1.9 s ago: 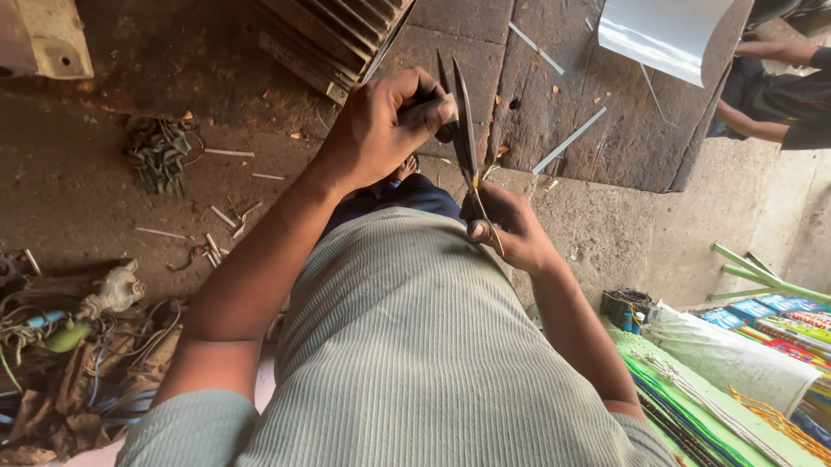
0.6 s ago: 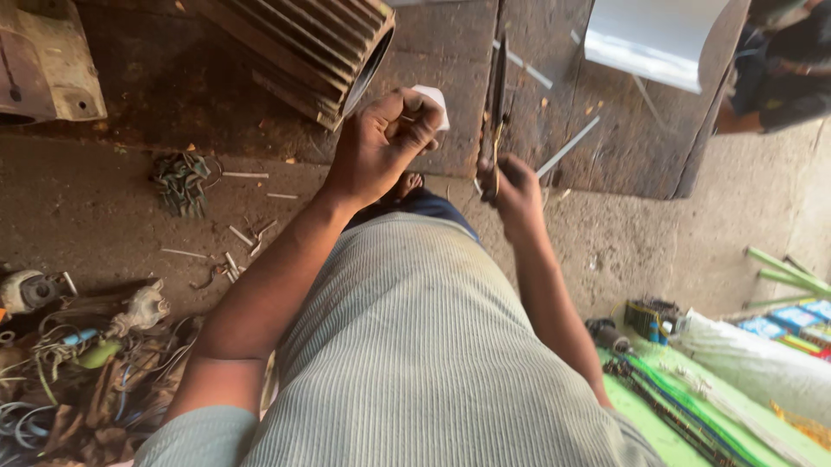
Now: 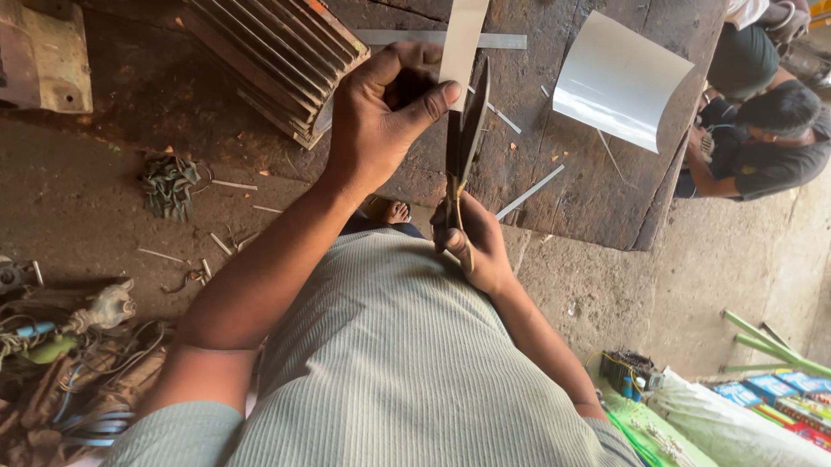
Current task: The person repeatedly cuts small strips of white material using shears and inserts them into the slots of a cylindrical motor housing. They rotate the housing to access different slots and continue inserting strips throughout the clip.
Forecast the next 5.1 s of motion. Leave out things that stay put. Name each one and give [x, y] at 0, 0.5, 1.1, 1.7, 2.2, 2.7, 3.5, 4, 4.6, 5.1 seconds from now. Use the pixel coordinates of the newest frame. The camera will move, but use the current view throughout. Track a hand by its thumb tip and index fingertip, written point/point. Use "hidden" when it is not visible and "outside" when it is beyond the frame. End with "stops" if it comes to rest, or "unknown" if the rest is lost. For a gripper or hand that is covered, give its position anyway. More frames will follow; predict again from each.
brass-handled shears: [457, 171] [464, 170] [478, 158] [484, 170] [479, 142] [494, 129] stops
white insulation strip: [462, 45] [481, 53] [500, 60] [511, 96] [472, 105] [401, 187] [341, 98] [384, 152] [344, 106] [359, 119]
finned cylindrical motor housing: [275, 54] [275, 54] [275, 54] [275, 54] [275, 54] [275, 54] [275, 54] [275, 54] [275, 54] [295, 85]
left hand: [451, 91]/[447, 63] [476, 103]/[469, 45] [484, 130]/[485, 75] [486, 166]/[492, 121] [449, 168]/[452, 145] [370, 183]/[377, 177] [316, 168]/[318, 149] [300, 172]/[299, 152] [285, 168]/[282, 150] [215, 68]/[161, 33]
right hand: [451, 242]/[438, 217] [448, 238]/[446, 221] [455, 217]/[455, 205] [466, 202]/[464, 198] [470, 171]/[459, 180] [403, 197]/[407, 173] [343, 110]/[353, 97] [335, 99]/[341, 80] [337, 111]/[347, 91] [343, 112]/[348, 98]

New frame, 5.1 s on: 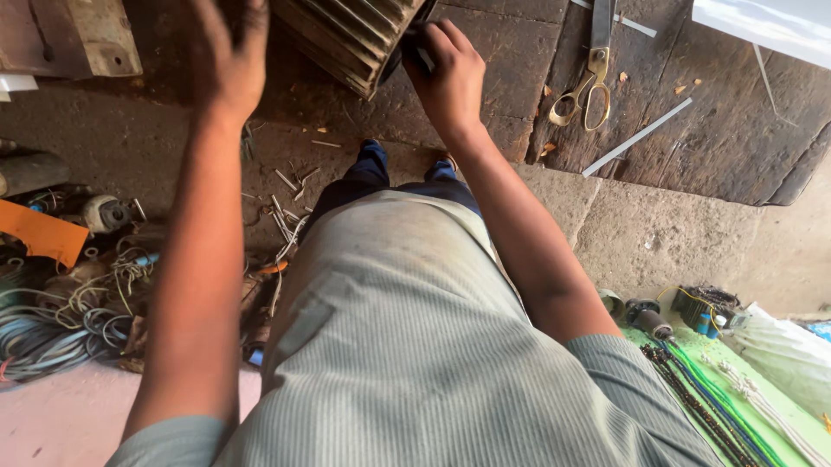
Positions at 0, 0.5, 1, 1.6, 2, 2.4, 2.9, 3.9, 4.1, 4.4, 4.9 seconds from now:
white insulation strip: [426, 58] hidden hidden hidden hidden [549, 30] [371, 53] [565, 113] [566, 132] [556, 138] [450, 53]
finned cylindrical motor housing: [351, 32] [366, 17] [395, 13] [413, 17] [405, 19] [350, 36] stops
left hand: [256, 10]/outside [308, 81]/[295, 52] [309, 7]/[315, 2] [337, 4]/outside [313, 1]/outside [298, 41]/outside [356, 60]/[361, 7] [560, 123]/[564, 108] [564, 140]/[560, 130] [549, 134]/[555, 125] [512, 80]/[512, 71]
right hand: [406, 50]/[412, 31] [493, 49]/[470, 26] [571, 46]/[549, 35] [561, 75]/[547, 53] [566, 59]/[569, 49] [479, 77]/[485, 70] [406, 60]/[421, 35] [567, 128]/[579, 120] [572, 136]/[583, 133] [563, 151]/[572, 143] [597, 94]/[578, 73]

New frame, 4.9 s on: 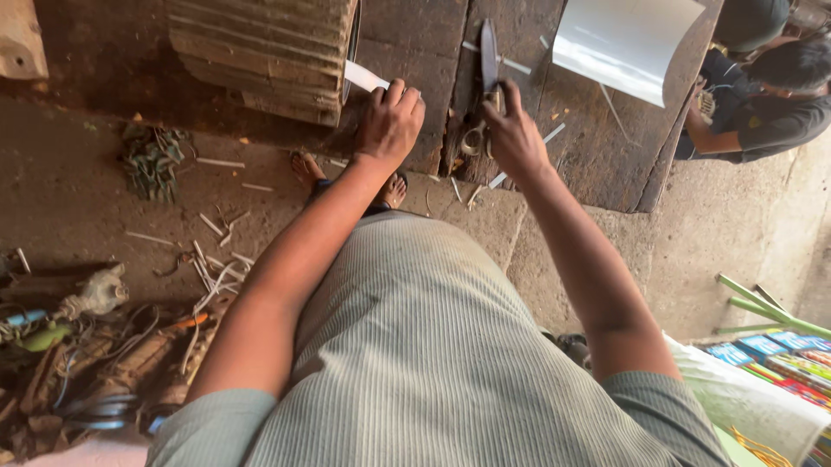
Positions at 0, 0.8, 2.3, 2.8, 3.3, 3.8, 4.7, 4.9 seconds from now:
brass-handled shears: [490, 91] [435, 119] [467, 101] [467, 101] [467, 101] [467, 101] hidden hidden
white insulation strip: [366, 78] [383, 87] hidden hidden hidden hidden hidden hidden
finned cylindrical motor housing: [262, 49] [262, 49] [262, 49] [262, 49] [293, 49] [317, 48] [257, 14] [262, 14]
left hand: [422, 103]/[422, 96] [415, 122]/[420, 112] [285, 156]/[274, 141] [276, 157]/[265, 144] [248, 162]/[236, 148] [200, 104]/[188, 89] [219, 25]/[218, 11] [241, 35]/[242, 24]
right hand: [493, 119]/[477, 102] [431, 112]/[438, 91] unknown

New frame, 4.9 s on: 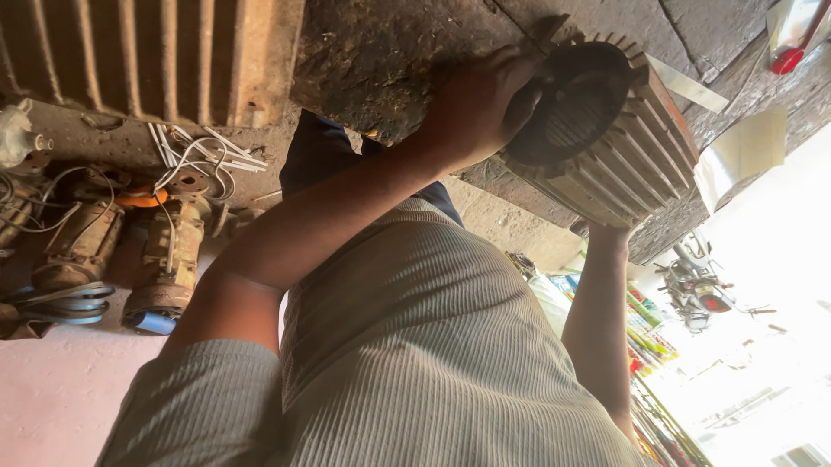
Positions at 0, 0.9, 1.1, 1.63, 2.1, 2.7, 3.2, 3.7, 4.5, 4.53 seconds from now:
brass-handled shears: hidden [682, 224] [616, 213] [582, 228] [596, 231] [597, 222] [606, 229] [582, 220] [619, 210] [619, 210]
finned cylindrical motor housing: [600, 130] [612, 195] [612, 195] [612, 195] [612, 195] [612, 195] [612, 195] [612, 195] [572, 123] [574, 119]
left hand: [534, 96]/[533, 75] [559, 201]/[573, 190] [579, 246]/[602, 248] [553, 193]/[592, 195] [559, 191]/[584, 186] [558, 190]/[582, 181] [568, 180]/[588, 162] [570, 187]/[593, 180] [524, 26]/[529, 24] [528, 25]/[532, 27]
right hand: [627, 178]/[629, 151] [672, 215]/[679, 220] [606, 238]/[602, 218] [575, 248]/[550, 248] [588, 243]/[565, 249] [588, 239]/[559, 241] [596, 241]/[569, 243] [570, 243]/[551, 236] [580, 144]/[599, 128] [578, 141]/[595, 125]

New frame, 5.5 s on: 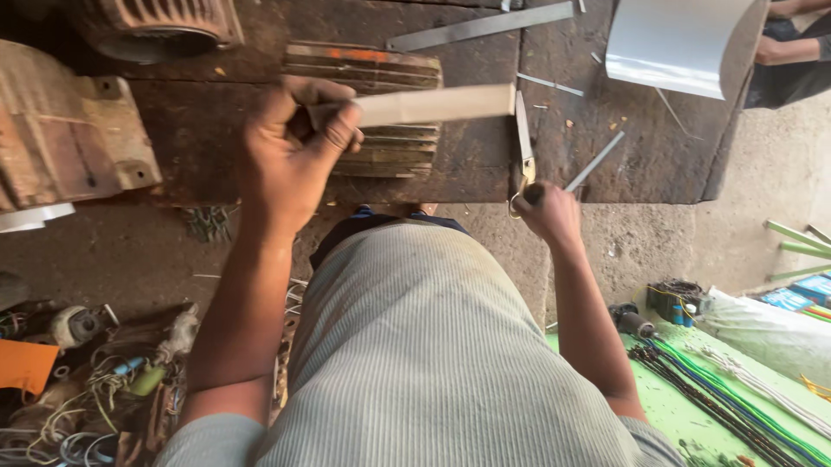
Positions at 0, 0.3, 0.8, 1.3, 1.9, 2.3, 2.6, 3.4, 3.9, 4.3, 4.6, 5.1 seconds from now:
brass-handled shears: [527, 162] [572, 125] [610, 116] [556, 198] [555, 164] [576, 171] [568, 199] [553, 215] [579, 159] stops
white insulation strip: [422, 105] [471, 143] [497, 134] [524, 133] [507, 157] [493, 175] [501, 178] [498, 184] [507, 213] [522, 214] [538, 217] [538, 216]
left hand: [353, 111]/[346, 101] [422, 142]/[414, 132] [510, 147]/[507, 137] [542, 131]/[531, 125] [547, 156]/[532, 143] [524, 167]/[521, 154] [531, 157]/[527, 139] [542, 163]/[534, 145] [541, 200]/[533, 192] [502, 185]/[503, 171] [528, 212]/[532, 199] [528, 211]/[530, 200]
right hand: [516, 197]/[524, 194] [552, 176]/[532, 156] [564, 163]/[553, 157] [564, 268]/[515, 234] [534, 190]/[528, 201] [554, 213]/[544, 215] [551, 248]/[538, 238] [540, 261]/[529, 247] [554, 181]/[550, 168] [562, 199]/[562, 191] [549, 216]/[551, 206] [541, 209]/[547, 206]

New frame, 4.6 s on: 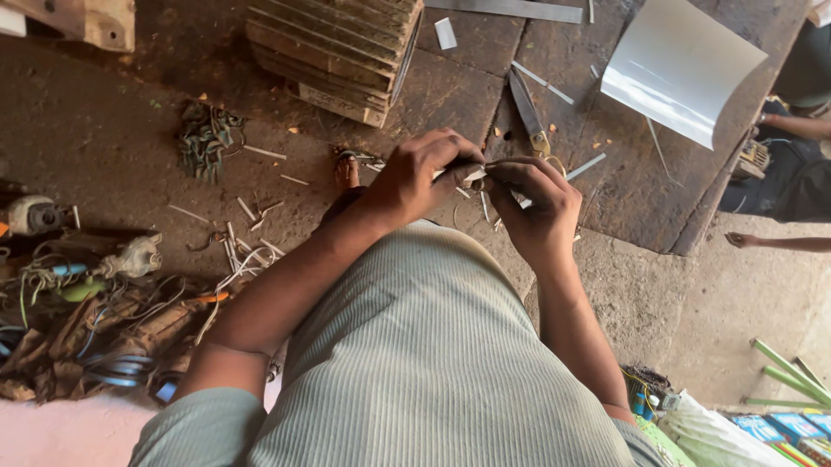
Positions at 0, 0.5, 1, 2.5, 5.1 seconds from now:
brass-handled shears: [539, 140] [539, 140] [539, 140] [462, 127] [509, 119]
white insulation strip: [475, 174] [477, 175] [456, 197] [425, 105] hidden
left hand: [471, 174]/[476, 158] [472, 173]/[475, 159] [468, 177]/[464, 168] [445, 137]/[445, 132] [308, 165]/[305, 155]
right hand: [490, 183]/[494, 170] [485, 176]/[491, 173] [480, 190]/[483, 177] [464, 121]/[469, 103] [396, 75]/[400, 64]

